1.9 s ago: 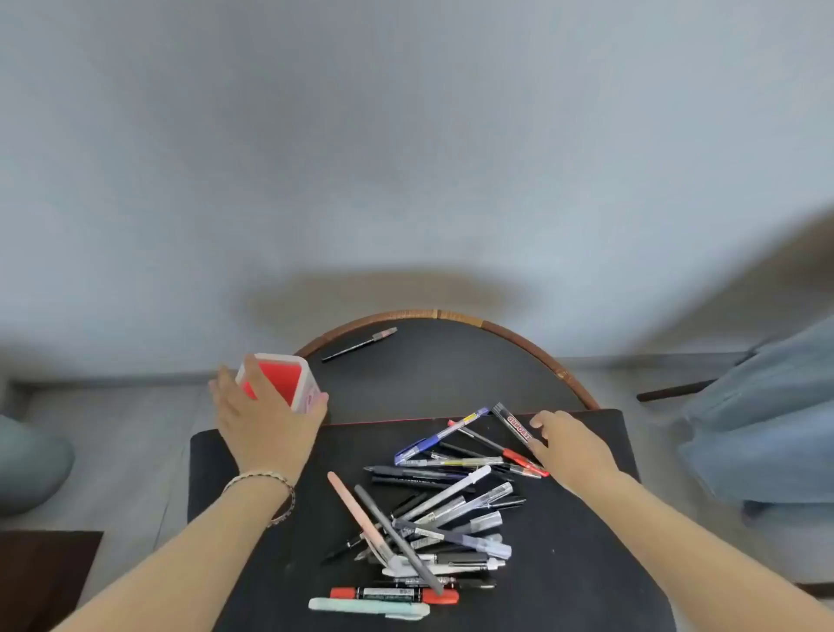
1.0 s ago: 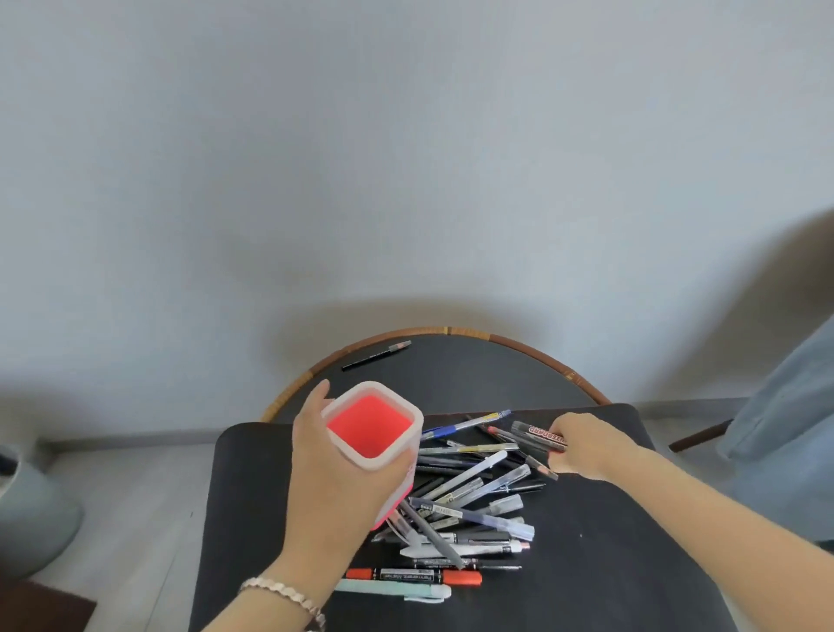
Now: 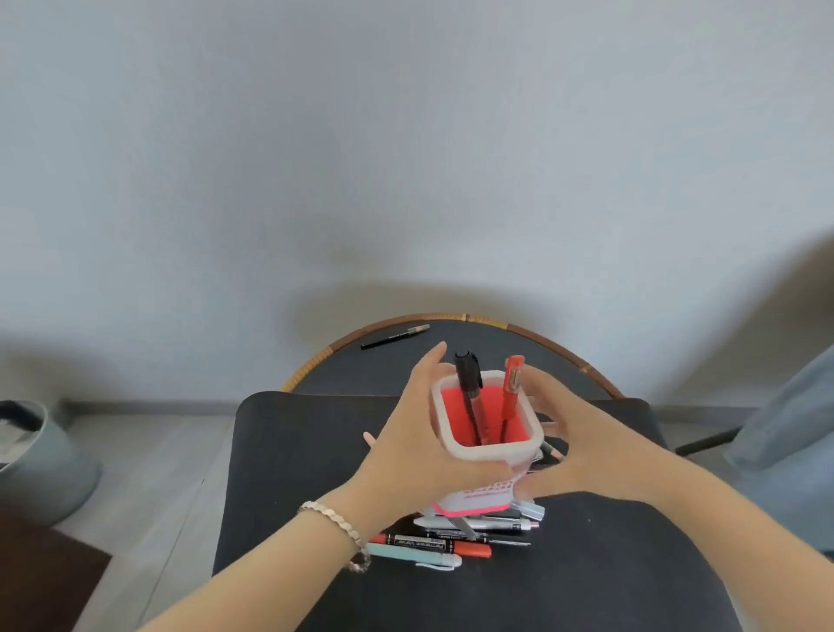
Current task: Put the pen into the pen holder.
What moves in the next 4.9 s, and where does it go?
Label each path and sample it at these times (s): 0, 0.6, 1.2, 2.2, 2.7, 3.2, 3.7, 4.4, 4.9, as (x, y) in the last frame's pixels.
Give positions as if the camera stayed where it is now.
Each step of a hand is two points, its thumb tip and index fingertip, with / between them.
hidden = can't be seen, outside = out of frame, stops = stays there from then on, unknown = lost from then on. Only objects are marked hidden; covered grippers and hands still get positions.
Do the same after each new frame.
white and pink pen holder: (485, 440) (555, 353) (590, 387) (582, 480) (571, 482) (582, 489) (595, 515) (505, 543) (508, 520)
black marker and red pen: (491, 396) (559, 318) (591, 347) (577, 405) (568, 442) (576, 447) (589, 470) (519, 518) (508, 483)
black pen with pinkish cap: (395, 337) (407, 332) (441, 394) (555, 375) (538, 455) (549, 462) (566, 478) hidden hidden
blue gel pen: (474, 407) (474, 407) (472, 396) (562, 390) (607, 451) (616, 456) (632, 481) (533, 502) (536, 476)
peach pen and gray pen: (370, 440) (370, 440) (370, 440) (370, 440) (370, 440) (423, 484) (433, 493) (471, 503) (487, 489)
left hand: (513, 471)/(466, 353) (399, 333)/(396, 323) (441, 404)/(437, 396) (580, 384)/(594, 378) (457, 422)/(487, 393) (414, 478)/(420, 471) (459, 488)/(454, 474) (505, 499)/(507, 450) (519, 566)/(500, 455)
right hand: (505, 493)/(488, 370) (547, 380)/(575, 312) (579, 414)/(614, 337) (540, 514)/(590, 417) (547, 524)/(585, 434) (559, 523)/(600, 434) (568, 550)/(619, 462) (463, 587)/(513, 498) (508, 587)/(513, 451)

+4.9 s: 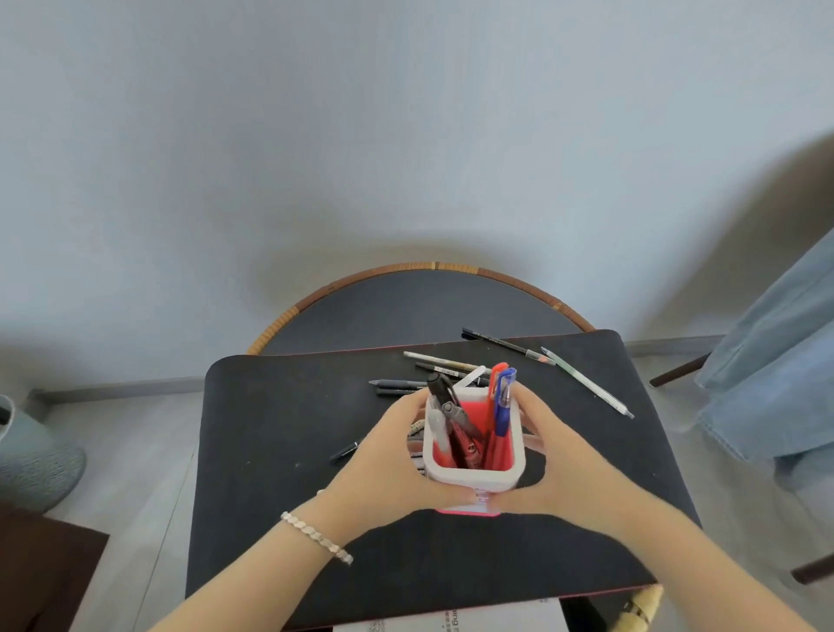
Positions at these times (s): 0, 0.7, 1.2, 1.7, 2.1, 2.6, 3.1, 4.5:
white and pink pen holder: (474, 451) (414, 400) (399, 409) (369, 409) (354, 420) (403, 459) (434, 471) (324, 379)
black marker and red pen: (472, 414) (404, 364) (387, 372) (345, 359) (326, 376) (384, 405) (428, 419) (306, 324)
blue gel pen: (502, 407) (432, 351) (414, 357) (369, 332) (351, 348) (415, 383) (456, 416) (331, 302)
peach pen and gray pen: (450, 422) (402, 393) (393, 402) (353, 412) (335, 434) (384, 472) hidden hidden
pale green pen and black pencil: (550, 364) (503, 337) (479, 314) (358, 379) (351, 405) (407, 459) hidden (338, 351)
purple-gray pen and white-gray pen: (461, 432) (461, 432) (461, 432) (461, 432) (445, 435) (509, 353) (447, 488) (326, 340)
left hand: (485, 491)/(464, 390) (435, 429)/(400, 357) (427, 435)/(389, 376) (404, 427)/(369, 380) (382, 437)/(333, 382) (432, 495)/(394, 416) (477, 519)/(434, 424) (336, 390)/(303, 328)
right hand: (476, 512)/(479, 386) (520, 344)/(525, 342) (522, 323)/(519, 351) (448, 302)/(441, 299) (471, 452)/(463, 433) (559, 368)/(513, 375) (437, 417)/(473, 433) (537, 537)/(514, 502)

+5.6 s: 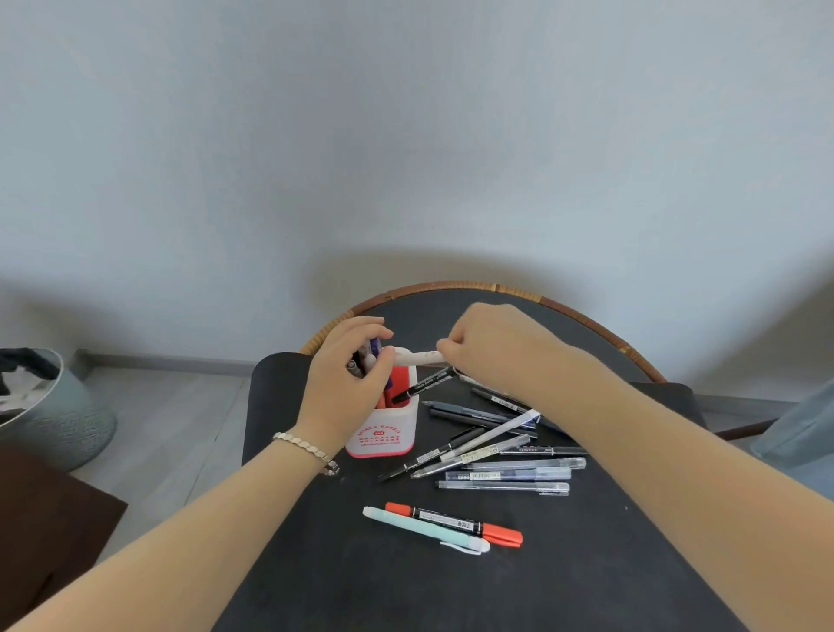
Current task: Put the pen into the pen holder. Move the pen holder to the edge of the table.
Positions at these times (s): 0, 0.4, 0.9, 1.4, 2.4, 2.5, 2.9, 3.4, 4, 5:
white and pink pen holder: (384, 410) (386, 412) (393, 411) (384, 427) (379, 434) (379, 434) (374, 428) (560, 411) (655, 526) (683, 531)
black marker and red pen: (360, 352) (354, 358) (365, 373) (356, 381) hidden hidden hidden (550, 340) (646, 452) hidden
blue gel pen: (374, 347) (363, 341) (371, 346) (369, 357) (360, 358) (359, 358) (356, 358) (567, 326) (662, 440) (663, 435)
white pen and slim black pen: (425, 369) (377, 389) (398, 378) (395, 395) hidden hidden hidden hidden hidden hidden
two translucent gray pens: (506, 481) (506, 481) (504, 485) (529, 491) (400, 407) (375, 398) (388, 386) (634, 369) (740, 481) hidden
red marker and mint pen: (440, 526) (440, 526) (440, 526) (440, 526) (440, 526) (440, 526) (440, 526) (440, 526) (523, 414) hidden
left hand: (388, 350)/(393, 334) (407, 397)/(355, 323) (425, 419)/(364, 338) (416, 442)/(361, 349) (369, 351)/(381, 348) (356, 349)/(378, 342) (344, 345)/(365, 321) (451, 499)/(458, 472) (528, 431)/(538, 444) (756, 533)/(749, 458)
right hand: (441, 336)/(463, 364) (378, 345)/(377, 336) (545, 503)/(532, 473) (567, 510)/(546, 506) (402, 346)/(411, 354) (373, 371)/(372, 354) (340, 467)/(398, 340) (541, 447)/(582, 372) (647, 571)/(674, 495) (642, 563)/(676, 469)

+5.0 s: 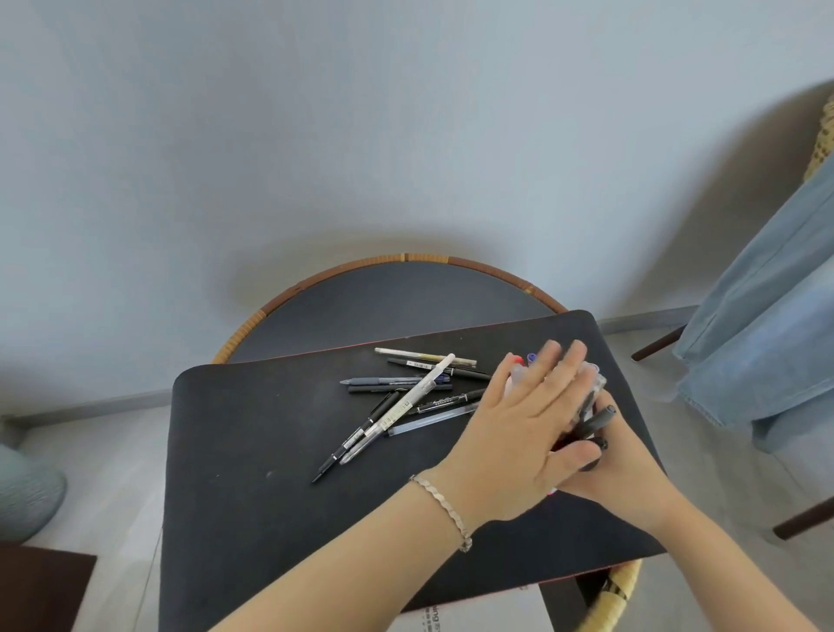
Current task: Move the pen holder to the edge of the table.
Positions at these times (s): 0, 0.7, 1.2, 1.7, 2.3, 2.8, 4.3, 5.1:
white and pink pen holder: (554, 437) (541, 437) (540, 436) (555, 441) (536, 438) stops
red marker and mint pen: hidden (549, 424) (550, 424) (560, 425) (561, 428) (560, 427) (565, 420) (566, 418)
black pen and clear labeled pen: (362, 434) (385, 408) (357, 333) (515, 370) (521, 409) (519, 407) hidden hidden
slim white pen and black pen: (407, 390) (407, 390) (407, 390) (407, 390) (407, 390) (418, 381) (542, 385) (530, 429)
black gel pen and clear gel pen: (439, 410) (439, 410) (439, 410) (439, 410) (439, 410) (439, 410) (439, 410) (470, 408)
left hand: (593, 422)/(595, 360) (380, 420)/(368, 406) (378, 339)/(388, 317) (538, 371)/(546, 341) (497, 357)/(504, 326) (400, 385)/(407, 375) (533, 390)/(563, 326) (451, 416)/(445, 398)
right hand: (525, 474)/(544, 386) (529, 465)/(540, 400) (529, 466)/(543, 402) (531, 471)/(542, 399) (533, 474)/(544, 396) (532, 471)/(546, 400) (534, 475)/(550, 392) (530, 471)/(549, 402)

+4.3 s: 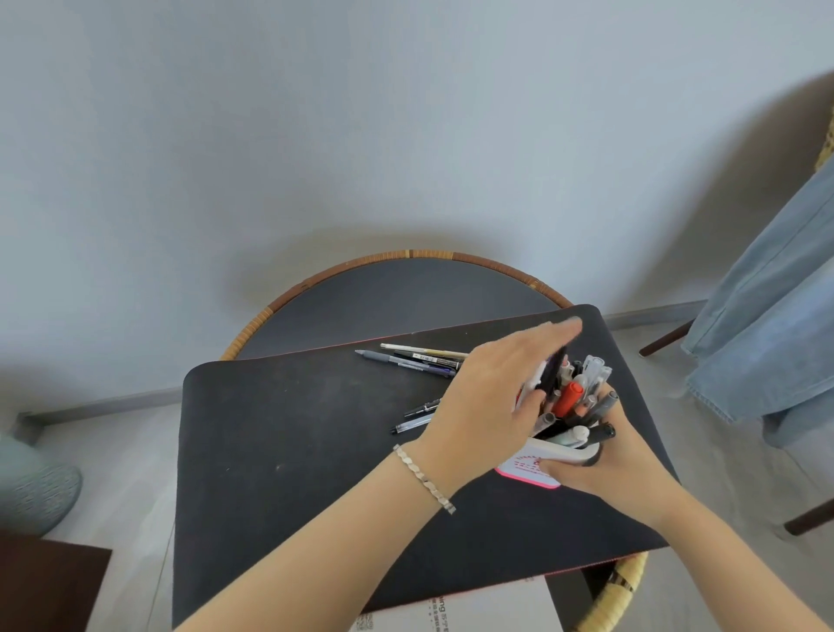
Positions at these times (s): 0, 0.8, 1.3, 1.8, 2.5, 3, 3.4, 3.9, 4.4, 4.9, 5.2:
white and pink pen holder: (547, 437) (542, 433) (542, 434) (552, 436) (550, 436) (430, 434) (431, 434) (421, 424) (427, 427) stops
black marker and red pen: hidden (525, 375) (525, 375) hidden hidden hidden hidden (396, 370) hidden hidden hidden
blue gel pen: hidden (539, 364) (539, 365) hidden hidden hidden hidden (396, 356) (404, 356) hidden hidden
two translucent gray pens: (592, 375) (590, 372) (589, 373) (589, 370) (591, 370) (458, 362) (452, 360) (446, 357) hidden hidden hidden
red marker and mint pen: (569, 413) (571, 411) (572, 413) (571, 410) (569, 411) (441, 408) (443, 383) (438, 403) (424, 379) stops
slim white pen and black pen: (542, 374) (535, 420) (535, 423) hidden hidden hidden hidden hidden hidden hidden hidden
black gel pen and clear gel pen: (417, 416) (475, 402) (412, 342) (516, 382) (521, 376) (419, 378) (414, 383) (407, 389) hidden hidden hidden
white-gold pen and black pen: (425, 354) (425, 354) (425, 354) (425, 354) (425, 354) (425, 354) (425, 354) (425, 354) (403, 341) (429, 335) (490, 325)
left hand: (537, 384)/(567, 320) (456, 411)/(450, 393) (449, 351)/(464, 346) (539, 370)/(537, 327) (530, 341)/(525, 285) (413, 380)/(436, 329) (442, 378)/(458, 334) (444, 440)/(391, 329) (488, 424)/(445, 322) (443, 385)/(448, 338) (446, 384)/(452, 336)
right hand: (539, 469)/(555, 386) (535, 465)/(553, 395) (535, 465)/(552, 393) (536, 468)/(553, 382) (536, 468)/(557, 383) (410, 456)/(431, 379) (411, 454)/(422, 381) (466, 357)/(455, 329) (485, 376)/(480, 363) (478, 352)/(479, 351) (569, 355)/(574, 366)

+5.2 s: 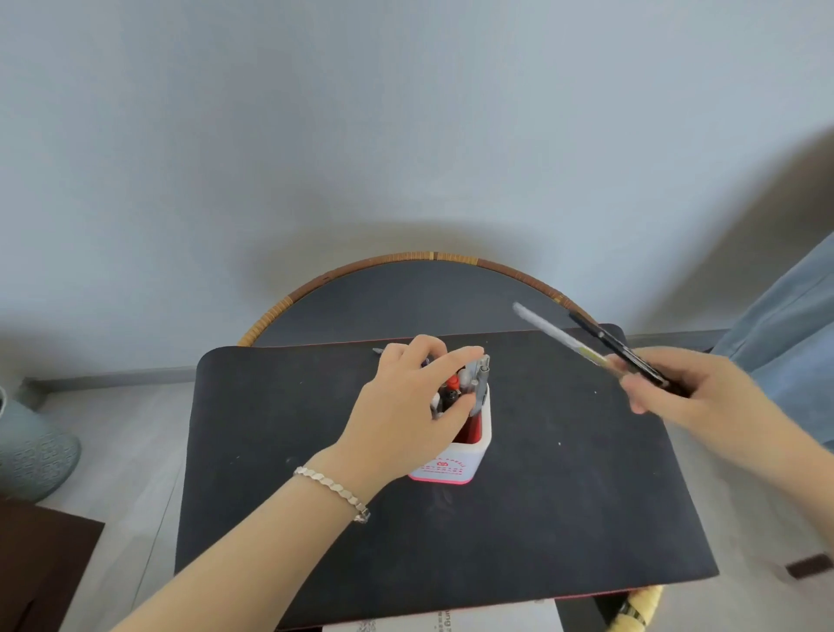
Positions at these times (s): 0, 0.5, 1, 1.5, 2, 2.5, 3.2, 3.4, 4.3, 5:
white and pink pen holder: (453, 437) (453, 437) (453, 437) (453, 437) (440, 438) (337, 400) (375, 401) (383, 402) (370, 399) (300, 289)
blue gel pen: hidden hidden hidden hidden (424, 362) (300, 343) (332, 341) (333, 341) (334, 341) (257, 224)
two translucent gray pens: hidden hidden hidden hidden hidden (345, 326) (379, 326) hidden hidden hidden
red marker and mint pen: (451, 384) (451, 384) (451, 384) (451, 384) (453, 395) (328, 364) (369, 359) (368, 361) (365, 368) (286, 245)
white-gold pen and black pen: (599, 347) (497, 353) (568, 327) (489, 421) (406, 393) (345, 372) (373, 361) hidden hidden hidden
gray and blue pen: (378, 351) (378, 351) (378, 351) (378, 351) (378, 351) (420, 366) (464, 342) (451, 323) (388, 373) (313, 249)
left hand: (474, 393)/(484, 344) (476, 393)/(480, 340) (473, 395)/(475, 339) (475, 397)/(473, 339) (485, 461)/(428, 327) (375, 418)/(313, 312) (412, 408)/(335, 299) (421, 367)/(381, 292) (422, 431)/(325, 339) (333, 283)/(284, 253)
right hand: (607, 377)/(610, 388) (491, 326)/(511, 361) (601, 352)/(570, 356) (495, 375)/(476, 351) (446, 405)/(457, 333) (439, 374)/(449, 356) (474, 314)/(475, 280) (462, 298)/(474, 264) (398, 363)/(372, 337) (445, 367)/(431, 368)

